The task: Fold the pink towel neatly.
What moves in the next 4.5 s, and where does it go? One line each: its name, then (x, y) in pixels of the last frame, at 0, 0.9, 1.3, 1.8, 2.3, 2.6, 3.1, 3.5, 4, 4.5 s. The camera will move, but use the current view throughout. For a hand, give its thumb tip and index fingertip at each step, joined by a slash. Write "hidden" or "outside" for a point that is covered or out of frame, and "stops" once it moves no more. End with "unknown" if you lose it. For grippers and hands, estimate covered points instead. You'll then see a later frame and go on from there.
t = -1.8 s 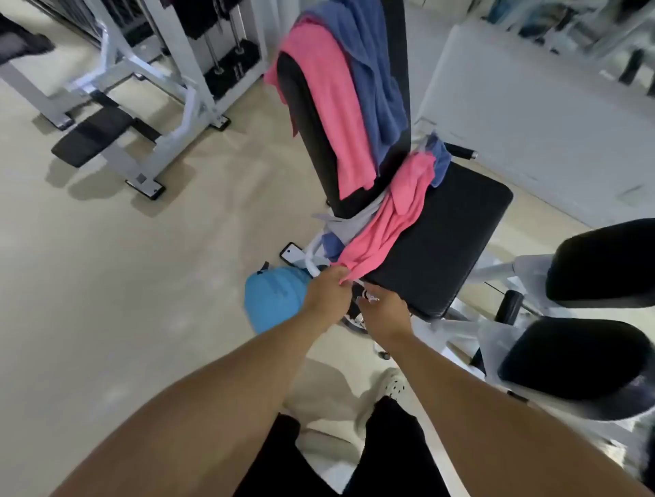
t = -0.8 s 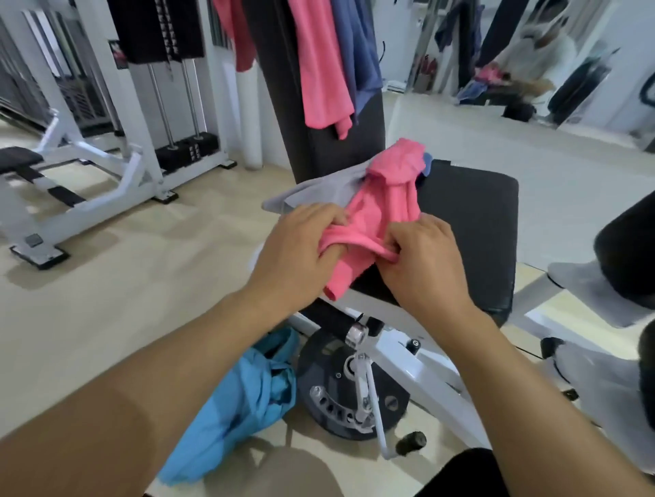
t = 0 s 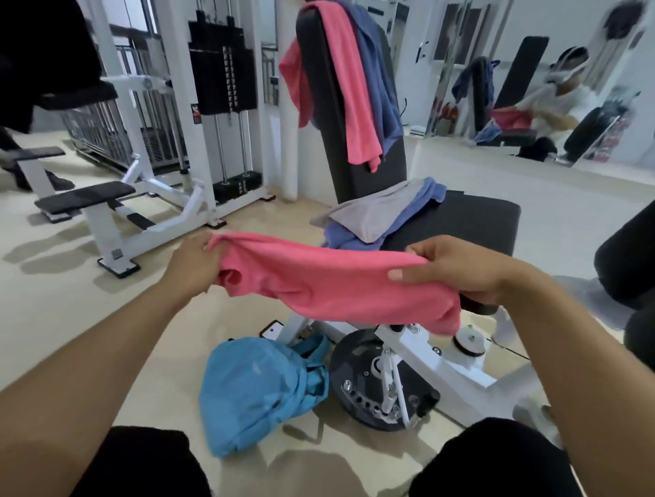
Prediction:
pink towel: (336, 284) (417, 300) (424, 288) (425, 291) (418, 272) (399, 286) (380, 285) (374, 293) stops
left hand: (220, 239)/(225, 252) (380, 193)/(384, 199) (381, 233)/(394, 219) (415, 240)/(426, 241) (411, 216)/(410, 204) (355, 232)/(338, 244) (366, 244)/(366, 243) (359, 248)/(362, 248) (346, 243)/(360, 249) (351, 262)/(364, 250)
right hand: (388, 277)/(412, 282) (434, 213)/(428, 214) (462, 232)/(464, 238) (479, 242)/(511, 262) (440, 204)/(449, 208) (407, 232)/(410, 224) (379, 252)/(372, 248) (364, 259)/(364, 259) (361, 241)/(357, 248) (359, 236)/(363, 254)

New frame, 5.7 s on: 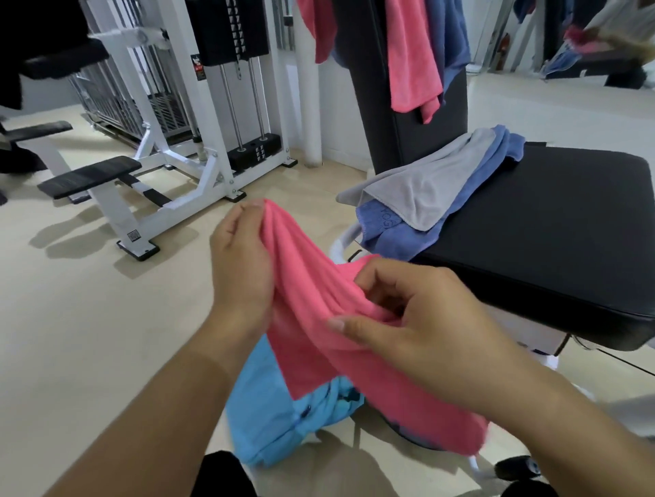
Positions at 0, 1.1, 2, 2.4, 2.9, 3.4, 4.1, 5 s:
pink towel: (333, 328) (270, 344) (392, 305) (393, 344) (344, 349) (352, 362) (314, 339) (309, 337)
left hand: (257, 207)/(272, 218) (179, 274)/(204, 286) (287, 254)/(292, 278) (305, 241)/(312, 260) (354, 265)/(365, 265) (353, 274)/(366, 283) (291, 263)/(297, 268) (292, 271)/(293, 277)
right hand: (330, 320)/(354, 310) (360, 332)/(398, 331) (472, 263)/(467, 270) (471, 250)/(469, 244) (372, 289)/(366, 291) (364, 290)/(369, 289) (369, 319)/(380, 320) (370, 348)/(353, 307)

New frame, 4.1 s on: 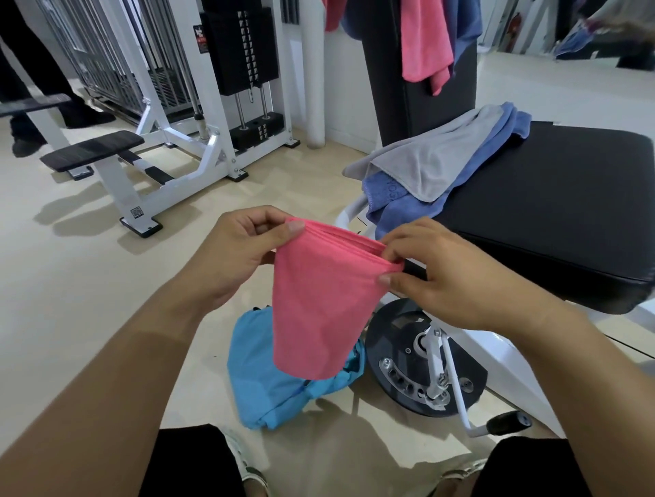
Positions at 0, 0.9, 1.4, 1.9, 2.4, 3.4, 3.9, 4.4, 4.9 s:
pink towel: (322, 297) (317, 296) (296, 340) (296, 320) (280, 331) (312, 325) stops
left hand: (301, 224)/(306, 231) (302, 233)/(301, 240) (310, 263)/(287, 272) (281, 287)/(306, 273) (272, 265)/(276, 263) (312, 241)/(308, 268) (322, 261)/(316, 285) (321, 258)/(330, 272) (324, 262)/(327, 284)
right hand: (375, 278)/(385, 280) (375, 306)/(359, 269) (320, 348)/(311, 349) (314, 331)/(317, 276) (288, 361)/(307, 350) (325, 284)/(324, 278) (335, 265)/(341, 260) (334, 268)/(334, 261) (333, 276)/(339, 261)

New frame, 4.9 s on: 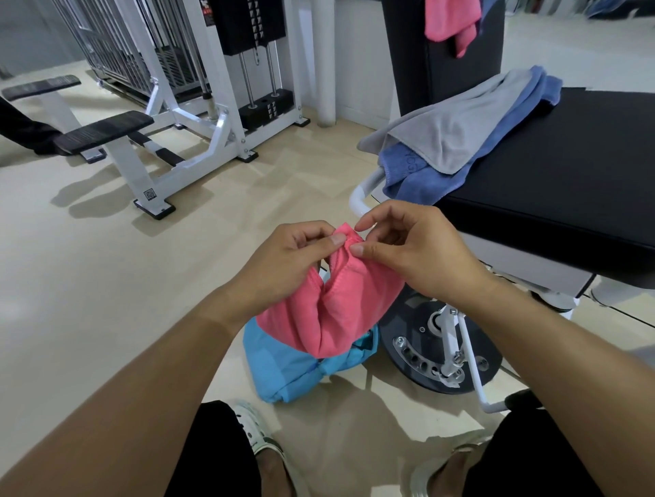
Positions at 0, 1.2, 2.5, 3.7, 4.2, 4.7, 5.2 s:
pink towel: (333, 302) (324, 308) (359, 225) (288, 307) (307, 312) (324, 314) (315, 287)
left hand: (341, 235)/(345, 258) (336, 243)/(342, 264) (272, 190)/(269, 221) (221, 283)/(218, 286) (299, 273)/(299, 276) (324, 271)/(334, 275) (290, 305)/(274, 235)
right hand: (351, 249)/(357, 233) (349, 258)/(353, 253) (453, 154)/(445, 163) (371, 297)/(354, 290) (339, 286)/(336, 291) (322, 274)/(331, 276) (335, 269)/(332, 265)

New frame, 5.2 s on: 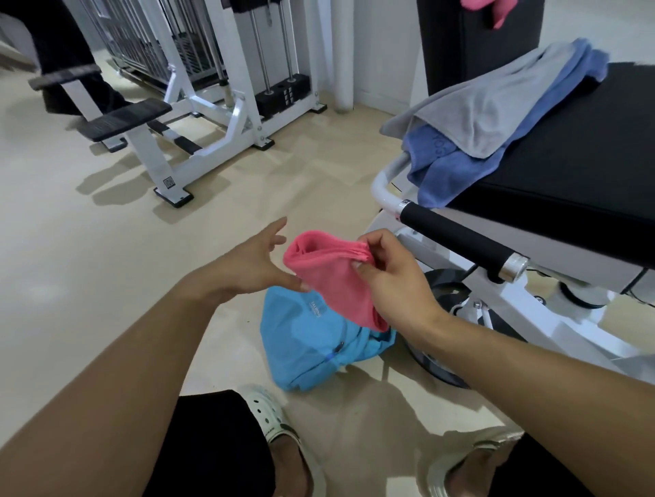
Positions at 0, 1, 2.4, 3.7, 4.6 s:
pink towel: (336, 277) (322, 310) (333, 275) (334, 279) (333, 260)
left hand: (310, 294)/(293, 223) (339, 263)/(340, 256) (326, 272)/(326, 229) (328, 296)/(324, 271) (294, 260)/(323, 241)
right hand: (357, 258)/(354, 254) (330, 285)/(349, 278) (322, 288)/(337, 220) (340, 296)/(340, 252) (353, 267)/(355, 251)

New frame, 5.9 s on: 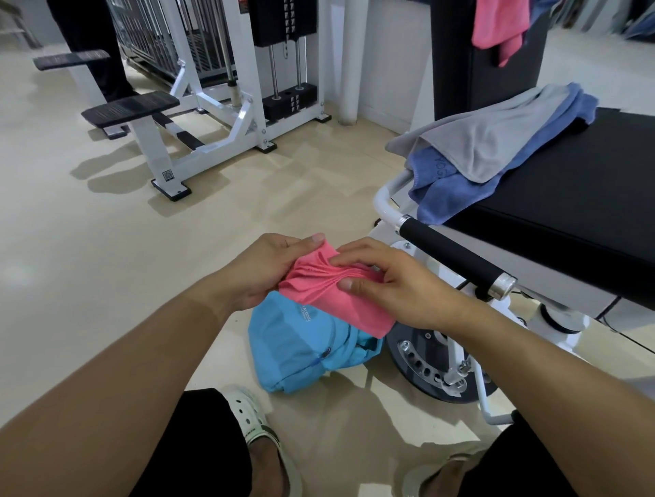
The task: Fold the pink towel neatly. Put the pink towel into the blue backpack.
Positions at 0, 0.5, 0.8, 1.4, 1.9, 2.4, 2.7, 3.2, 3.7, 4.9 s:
pink towel: (333, 289) (349, 299) (349, 310) (365, 332) (352, 331) (357, 342) (338, 346) (287, 322) (308, 336) (322, 337)
blue backpack: (307, 340) (307, 340) (307, 340) (307, 340) (307, 340) (308, 326) (302, 330) (301, 316) (272, 336) (273, 333)
left hand: (324, 235)/(328, 266) (335, 315)/(341, 268) (345, 288)/(332, 278) (335, 291)/(319, 255) (337, 290)/(332, 259) (337, 291)/(332, 267) (330, 296)/(324, 274) (304, 274)/(284, 276) (252, 295)/(253, 301) (250, 275)/(254, 278)
right hand: (343, 282)/(330, 262) (347, 285)/(339, 275) (348, 308)/(334, 288) (361, 324)/(361, 317) (346, 317)/(363, 326) (355, 337)/(362, 338) (338, 341)/(336, 337) (294, 332)/(295, 318) (305, 330)/(301, 302) (322, 325)/(318, 320)

